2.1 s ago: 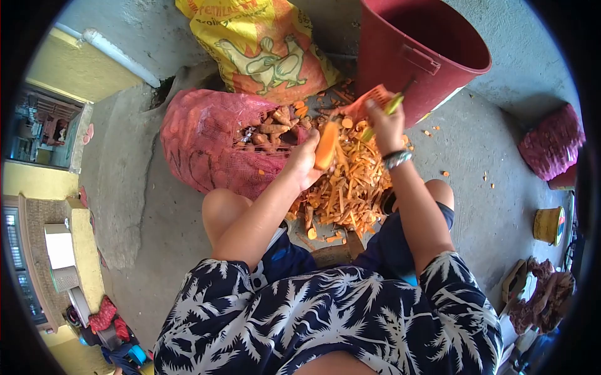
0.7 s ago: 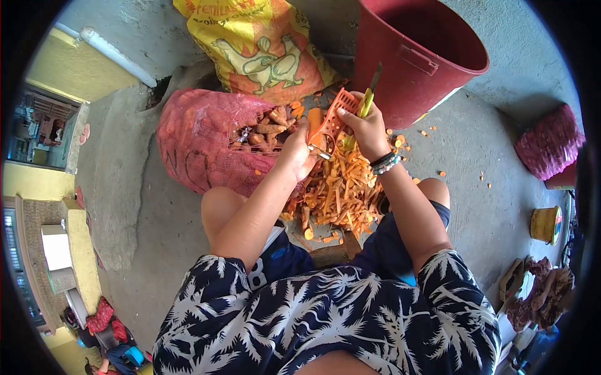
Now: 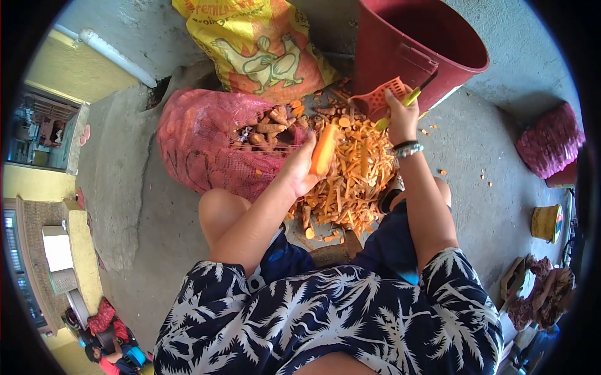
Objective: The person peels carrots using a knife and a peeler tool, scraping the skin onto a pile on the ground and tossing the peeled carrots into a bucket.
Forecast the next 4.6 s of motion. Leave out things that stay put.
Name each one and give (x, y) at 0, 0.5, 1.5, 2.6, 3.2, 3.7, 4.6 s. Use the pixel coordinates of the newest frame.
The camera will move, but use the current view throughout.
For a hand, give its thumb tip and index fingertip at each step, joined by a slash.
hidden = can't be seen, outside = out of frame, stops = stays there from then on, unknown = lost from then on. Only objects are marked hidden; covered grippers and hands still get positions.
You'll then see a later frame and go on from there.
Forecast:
orange plastic peeler: (379, 97) (356, 112) (380, 98) (334, 132) (333, 133) (334, 133) (353, 126)
knife with yellow-green handle: (409, 99) (392, 109) (411, 97) (373, 124) (370, 123) (368, 124) (378, 127)
carrot: (324, 150) (324, 148) (317, 150) (307, 141) (310, 144) (312, 143) (299, 130)
left hand: (311, 133)/(334, 142) (314, 131)/(331, 138) (302, 132)/(319, 142) (296, 131)/(314, 129) (294, 128)/(314, 132) (300, 131)/(318, 130) (290, 118)/(295, 116)
right hand: (388, 91)/(392, 85) (364, 108)/(371, 97) (385, 96)/(396, 84) (342, 129)/(349, 120) (341, 128)/(348, 116) (343, 128)/(350, 112) (360, 124)/(364, 125)

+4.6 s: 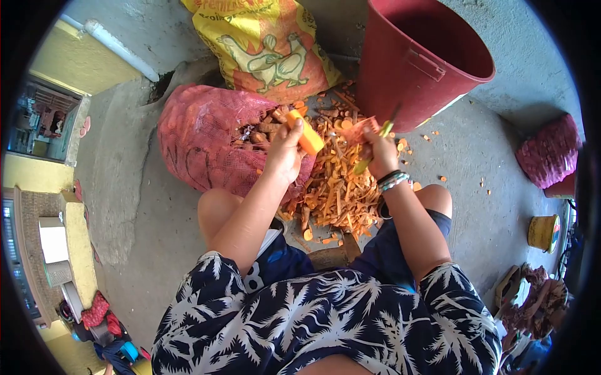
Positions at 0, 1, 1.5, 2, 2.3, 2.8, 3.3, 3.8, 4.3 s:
orange plastic peeler: (359, 130) (346, 172) (343, 176) (346, 194) (340, 181) (330, 165) (338, 157) (346, 144) (347, 140)
knife with yellow-green handle: (383, 132) (350, 145) (345, 147) (328, 167) (338, 152) (353, 143) (367, 141) (375, 132) (374, 129)
carrot: (304, 132) (311, 131) (312, 137) (322, 131) (296, 124) (293, 131) (298, 140) hidden hidden
left hand: (297, 120)/(301, 118) (303, 131)/(307, 125) (311, 145)/(305, 132) (304, 133)/(318, 124) (291, 128)/(293, 106) (307, 131)/(290, 119) (292, 144)/(294, 124) outside (267, 141)/(267, 138)
right hand: (366, 129)/(369, 130) (345, 157)/(342, 146) (342, 164)/(336, 154) (337, 173)/(337, 169) (339, 162)/(340, 157) (337, 152)/(335, 148) (351, 147)/(349, 146) (359, 136)/(359, 139) (359, 129)/(358, 129)

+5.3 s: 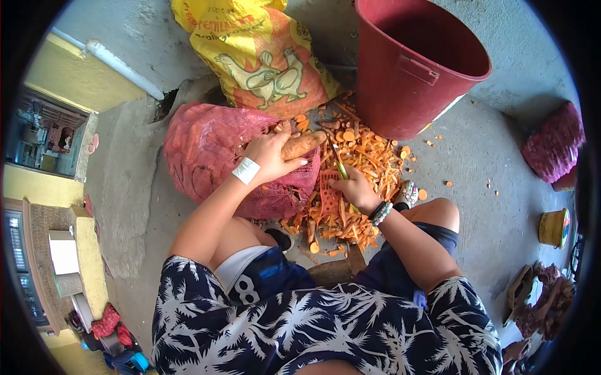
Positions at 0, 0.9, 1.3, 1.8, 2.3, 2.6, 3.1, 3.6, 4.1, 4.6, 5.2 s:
orange plastic peeler: (329, 193) (328, 195) (312, 195) (316, 180) (318, 182) (323, 190) (344, 132) (320, 136) (349, 112) (362, 106) (359, 106)
knife with yellow-green handle: (341, 168) (338, 169) (330, 168) (332, 163) (329, 157) (345, 147) (371, 131) (358, 129) (382, 109) (393, 103) (392, 103)
carrot: (302, 145) (286, 136) (290, 139) (292, 143) (292, 146) (310, 157) (285, 150) (293, 143) (300, 149) (307, 153) (300, 147)
left hand: (301, 161)/(288, 138) (288, 140)/(290, 132) (281, 131)/(285, 129) (286, 135)/(288, 133) (289, 141)/(290, 139) (295, 148)/(298, 140) (263, 137)/(287, 136) (279, 137)/(292, 132) (287, 137)/(308, 139) (296, 139)/(316, 144) (288, 137)/(306, 137)
right hand: (332, 183)/(327, 172) (336, 185)/(334, 181) (316, 181)/(313, 171) (318, 169)/(315, 161) (318, 165)/(314, 158) (323, 173)/(321, 165) (349, 130)/(354, 126) (330, 130)/(339, 121) (359, 109)/(367, 102) (368, 105)/(373, 102) (366, 103)/(371, 99)

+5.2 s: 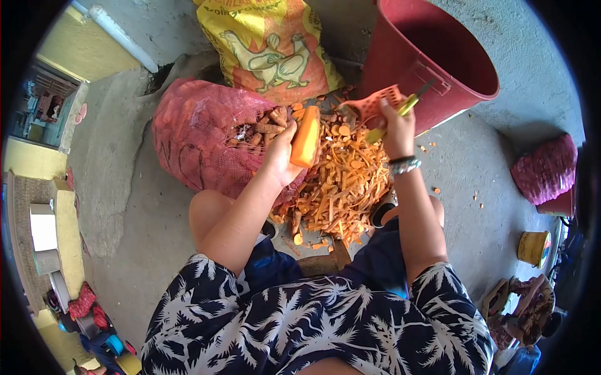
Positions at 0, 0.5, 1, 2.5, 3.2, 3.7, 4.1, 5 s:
orange plastic peeler: (373, 104) (378, 103) (380, 104) (363, 107) (369, 109) (389, 103) (374, 104) (353, 120)
knife with yellow-green handle: (406, 107) (411, 107) (410, 105) (393, 108) (405, 113) (418, 111) (407, 106) (388, 118)
carrot: (306, 137) (313, 145) (320, 155) (321, 150) (317, 145) (325, 150) (326, 150) (321, 148)
left hand: (295, 124)/(313, 127) (303, 128)/(323, 132) (307, 132)/(326, 140) (309, 133)/(325, 135) (306, 129)/(326, 137) (312, 136)/(327, 142) stops
right hand: (380, 102)/(386, 99) (390, 102)/(398, 98) (384, 100)/(389, 98) (371, 106)/(377, 99) (382, 108)/(389, 101) (402, 98)/(408, 97) (382, 101)/(388, 97) (366, 116)/(374, 107)

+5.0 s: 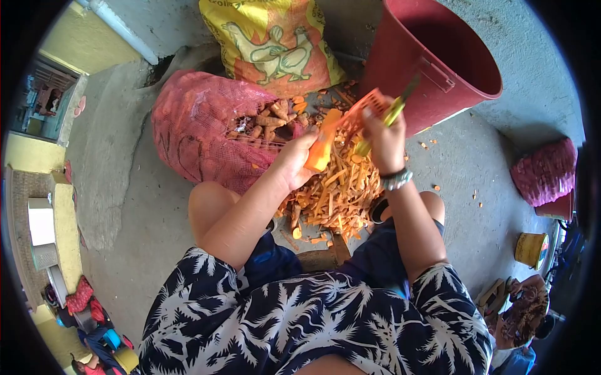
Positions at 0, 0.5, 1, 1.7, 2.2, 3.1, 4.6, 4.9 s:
orange plastic peeler: (358, 112) (358, 124) (393, 105) (434, 103) (405, 98) (384, 96) (384, 116) (380, 116)
knife with yellow-green handle: (393, 112) (396, 123) (428, 119) (456, 123) (433, 110) (414, 101) (416, 118) (412, 116)
carrot: (324, 141) (324, 146) (326, 151) (298, 135) (471, 28) hidden hidden hidden
large split carrot: hidden hidden hidden hidden hidden hidden (240, 154) (235, 130)
red mesh sack of carrots: (220, 130) (220, 130) (220, 130) (220, 130) (220, 130) (228, 131) (233, 126) (233, 126)
left hand: (315, 128)/(330, 132) (314, 125)/(331, 135) (319, 130)/(340, 144) (302, 119)/(306, 126) (318, 54)/(313, 48) (247, 192)/(240, 191) (233, 145)/(216, 150) (228, 122)/(216, 112)
right hand: (371, 109)/(379, 101) (377, 113)/(383, 106) (405, 104)/(413, 102) (442, 107)/(449, 108) (418, 98)/(423, 100) (397, 92)/(403, 90) (397, 112)/(400, 108) (393, 112)/(396, 107)

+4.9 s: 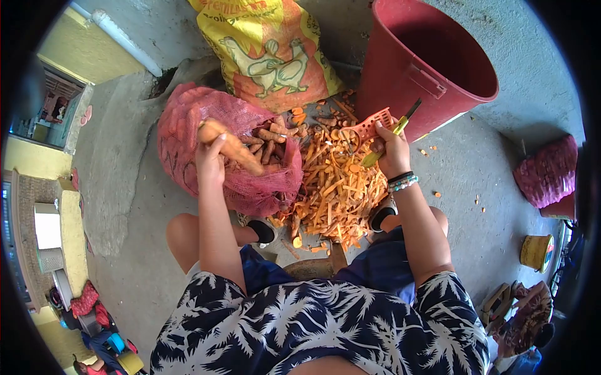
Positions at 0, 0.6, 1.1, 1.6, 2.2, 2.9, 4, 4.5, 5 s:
orange plastic peeler: (367, 128) (356, 136) (344, 168) (349, 179) (345, 179) (315, 175) (332, 147) (336, 146) (350, 162)
knife with yellow-green handle: (399, 127) (382, 130) (342, 143) (342, 149) (342, 154) (333, 146) (363, 123) (366, 122) (346, 133)
large split carrot: (230, 146) (261, 136) (300, 150) (302, 168) (304, 174) (272, 113) (277, 110) (306, 146) (289, 138)
left hand: (222, 139)/(212, 129) (270, 139)/(263, 122) (306, 163)/(301, 147) (307, 176)/(305, 156) (311, 188)/(322, 178) (262, 112)/(265, 106) (252, 101)/(268, 98) (296, 170)/(298, 139) (282, 168)/(282, 137)
right hand: (380, 123)/(383, 118) (363, 132)/(365, 123) (342, 154)/(345, 148) (340, 161)/(338, 151) (340, 160)/(339, 154) (320, 159)/(319, 160) (345, 127)/(338, 123) (350, 122)/(346, 122) (346, 143)/(347, 137)

